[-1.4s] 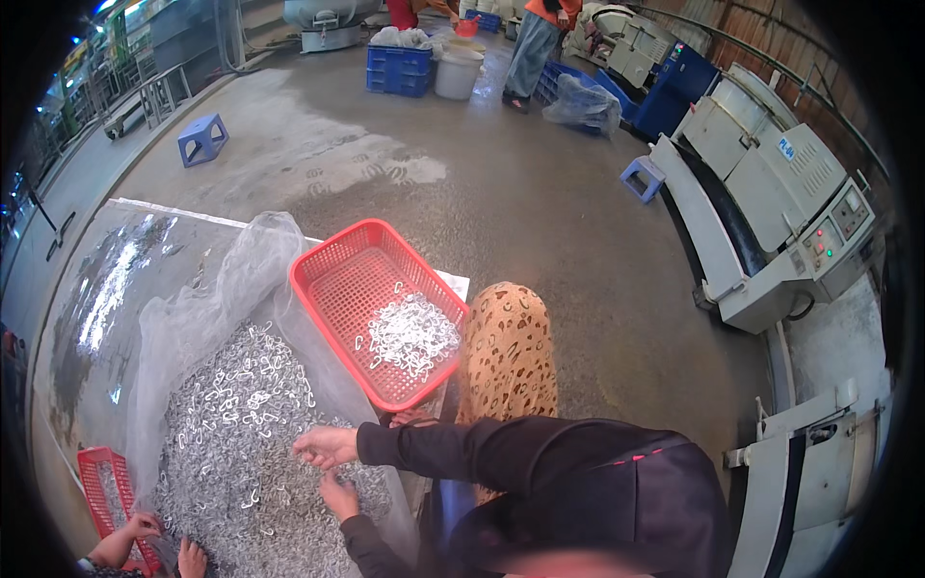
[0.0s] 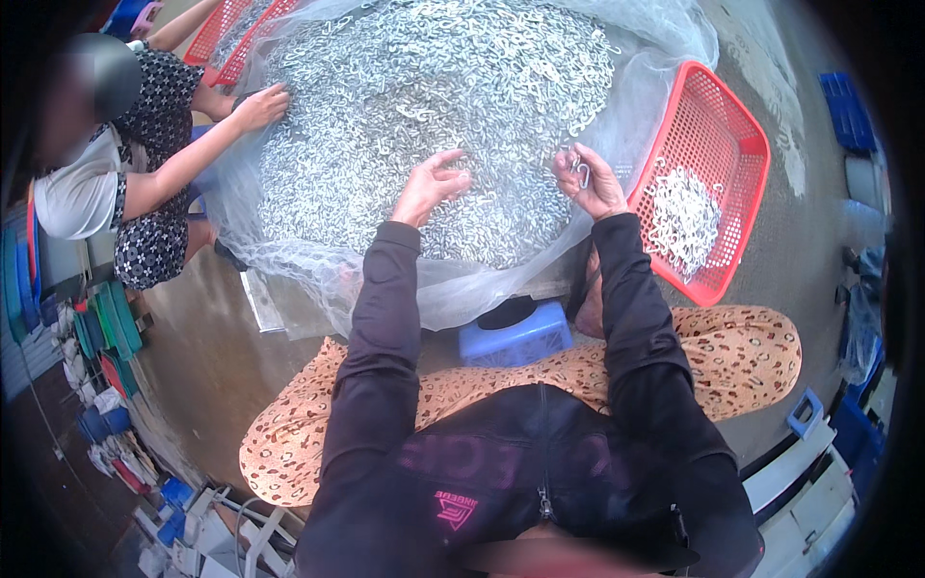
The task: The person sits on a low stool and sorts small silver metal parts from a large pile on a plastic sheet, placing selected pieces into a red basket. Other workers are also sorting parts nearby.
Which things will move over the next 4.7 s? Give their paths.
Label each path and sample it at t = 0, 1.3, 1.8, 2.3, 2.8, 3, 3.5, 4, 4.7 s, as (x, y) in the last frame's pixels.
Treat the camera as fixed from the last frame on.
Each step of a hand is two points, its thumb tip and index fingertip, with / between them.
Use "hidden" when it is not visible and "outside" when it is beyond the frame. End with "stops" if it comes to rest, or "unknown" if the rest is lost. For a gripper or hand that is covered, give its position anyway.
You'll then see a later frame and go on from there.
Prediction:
small bunch of silver metal hooks: (580, 172) (581, 168) (544, 175) (597, 163) hidden hidden hidden hidden hidden
handful of mixed silver metal parts: hidden hidden hidden hidden hidden (501, 144) (478, 156) hidden hidden
left hand: (466, 177)/(465, 159) (483, 207)/(475, 207) (441, 209)/(428, 200) (564, 125)/(571, 104) (453, 154)/(428, 121) (479, 175)/(454, 132) (478, 181)/(458, 150) (433, 167)/(441, 149) (493, 184)/(492, 171)
right hand: (576, 143)/(566, 155) (588, 143)/(571, 142) (550, 155)/(521, 137) (607, 131)/(584, 122) (642, 128)/(648, 105) (528, 133)/(556, 86) (509, 183)/(495, 151) (523, 132)/(512, 128) (530, 148)/(511, 158)

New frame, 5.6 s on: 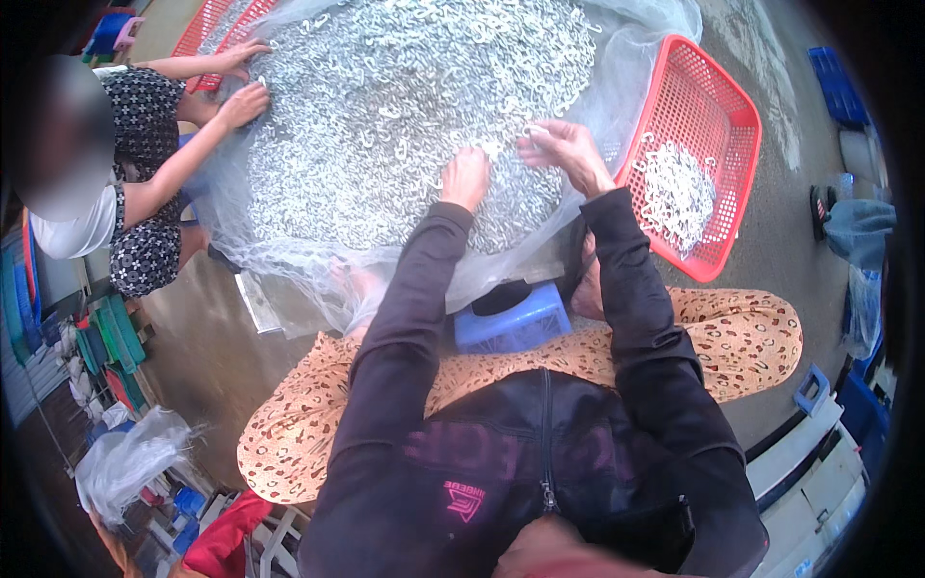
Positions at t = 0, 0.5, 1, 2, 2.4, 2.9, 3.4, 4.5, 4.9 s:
small bunch of silver metal hooks: (541, 140) (560, 131) (517, 150) (509, 121) (555, 107) (526, 140) (515, 133) (502, 153) (499, 142)
left hand: (494, 159)/(480, 158) (507, 161)/(502, 140) (491, 139)/(483, 131) (479, 142)/(470, 138) (484, 134)/(470, 127) (488, 164)/(487, 152) (460, 171)/(448, 169) (424, 165)/(430, 164) (394, 158)/(409, 169)
right hand: (536, 129)/(526, 126) (574, 113)/(548, 100) (512, 138)/(503, 131) (509, 113)/(498, 109) (550, 98)/(536, 89) (519, 132)/(512, 130) (497, 141)/(510, 141) (484, 163)/(487, 161) (477, 147)/(478, 142)

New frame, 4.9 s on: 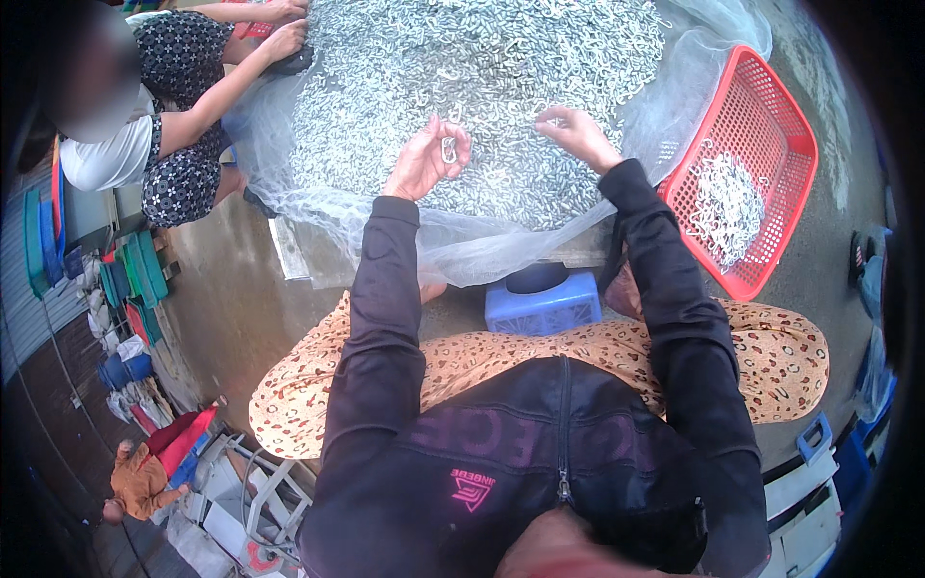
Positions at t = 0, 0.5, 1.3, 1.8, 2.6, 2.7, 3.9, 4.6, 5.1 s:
small bunch of silver metal hooks: (559, 126) (570, 119) (578, 124) (589, 142) (544, 139) (548, 136) (768, 166) hidden hidden
left hand: (453, 126)/(466, 140) (485, 136)/(477, 149) (477, 146)/(476, 139) (480, 156)/(467, 150) (527, 121)/(529, 104) (531, 113)/(534, 93) (494, 176)/(489, 151) (446, 109)/(452, 99) (453, 106)/(451, 122)
right hand: (537, 127)/(538, 122) (554, 110)/(562, 124) (558, 125)/(565, 121) (577, 121)/(574, 132) (552, 108)/(535, 109) (552, 109)/(538, 110) (760, 150)/(761, 151) (534, 119)/(529, 95) (582, 130)/(577, 102)

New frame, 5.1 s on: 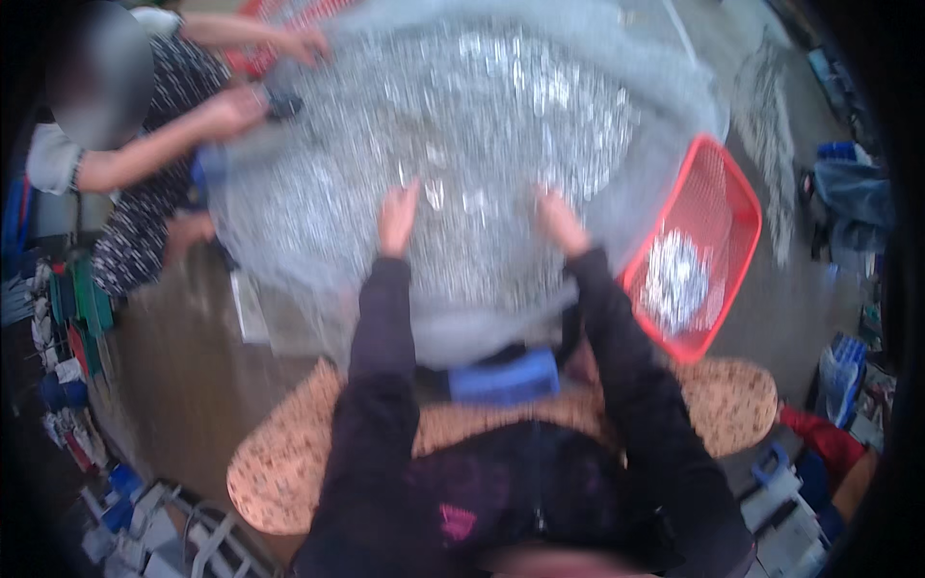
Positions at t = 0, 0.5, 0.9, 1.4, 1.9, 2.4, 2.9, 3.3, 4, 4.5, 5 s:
small bunch of silver metal hooks: hidden (520, 221) (528, 221) (533, 222) (540, 207) (527, 194) (512, 178) (562, 174) (561, 198) (566, 204) (571, 211)
few silver metal hooks: hidden hidden hidden hidden hidden hidden hidden (465, 190) hidden hidden (443, 214)
left hand: (419, 189)/(413, 202) (496, 230)/(488, 229) (488, 193)/(481, 210) (511, 228)/(497, 222) (493, 206)/(488, 213) (479, 174)/(477, 168) (477, 175)/(477, 175) (461, 158)/(474, 168) (472, 177)/(470, 188) (474, 217)/(460, 213) (450, 200)/(464, 202)
right hand: (533, 215)/(531, 188) (519, 231)/(514, 210) (526, 214)/(516, 214) (535, 208)/(530, 208) (545, 195)/(534, 188) (516, 210)/(499, 200) (516, 186)/(512, 189) (562, 183)/(557, 189) (557, 192)/(566, 202) (509, 200)/(508, 194) (566, 192)/(556, 192)

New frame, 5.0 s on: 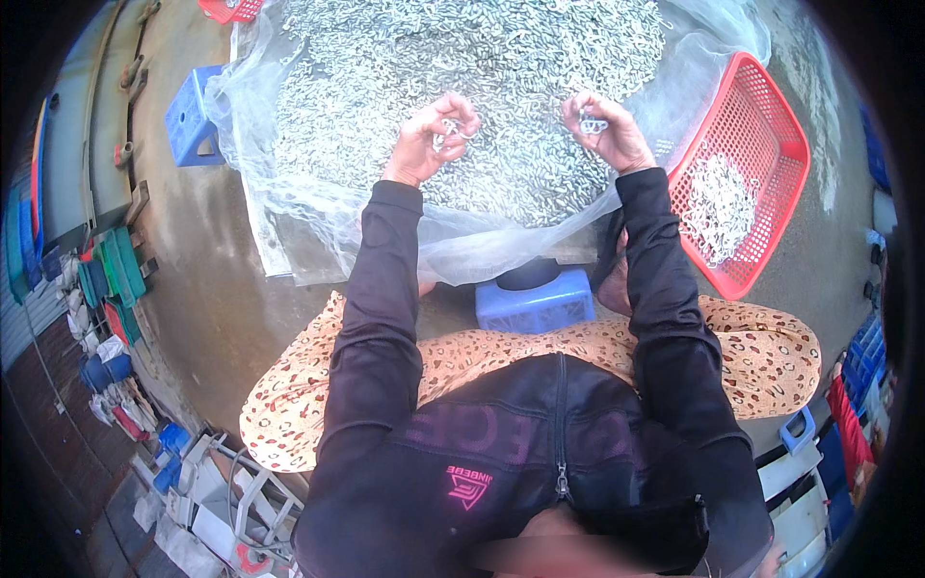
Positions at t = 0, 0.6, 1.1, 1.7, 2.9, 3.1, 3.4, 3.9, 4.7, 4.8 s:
small bunch of silver metal hooks: (590, 124) (548, 130) (557, 124) (597, 107) (566, 117) (577, 110) (536, 135) (698, 122) hidden hidden
few silver metal hooks: (444, 134) (461, 145) (445, 120) hidden hidden hidden hidden hidden hidden hidden
handful of mixed silver metal parts: hidden hidden hidden hidden hidden hidden hidden hidden (510, 130) (511, 149)
left hand: (449, 119)/(466, 120) (484, 154)/(472, 151) (449, 115)/(460, 102) (494, 130)/(479, 130) (493, 147)/(485, 139) (474, 138)/(464, 137) (476, 131)/(467, 126) (522, 6)/(516, 4) (512, 156)/(514, 123) (508, 166)/(511, 143)
right hand: (582, 104)/(571, 104) (539, 136)/(538, 128) (544, 128)/(546, 132) (591, 84)/(577, 93) (598, 88)/(546, 84) (599, 94)/(553, 81) (544, 104)/(509, 103) (711, 104)/(694, 91) (525, 141)/(528, 122) (528, 160)/(525, 144)

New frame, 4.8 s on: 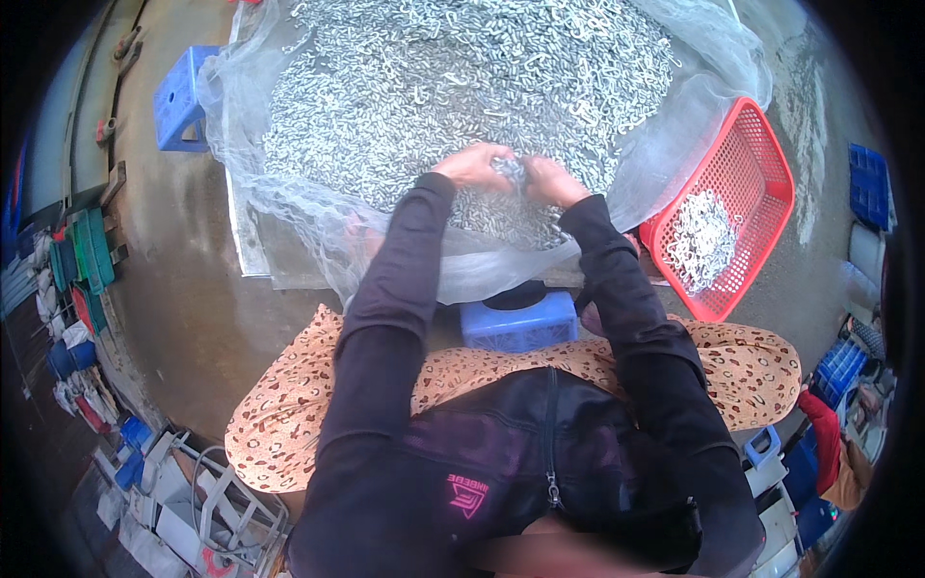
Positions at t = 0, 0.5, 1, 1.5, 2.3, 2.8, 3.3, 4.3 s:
silver metal hook: hidden hidden hidden hidden (464, 148) (487, 145) (520, 138) hidden
left hand: (508, 186)/(512, 164) (454, 143)/(465, 132) (442, 155)/(454, 134) (492, 175)/(482, 164) (485, 154)/(478, 148) (491, 133)/(509, 130) (543, 140)/(543, 137) (502, 160)/(498, 155)
right hand: (525, 182)/(523, 167) (509, 172)/(496, 144) (512, 159)/(511, 141) (534, 160)/(533, 124) (547, 168)/(562, 114) (549, 159)/(541, 152) (569, 145)/(555, 126) (541, 129)/(540, 129)

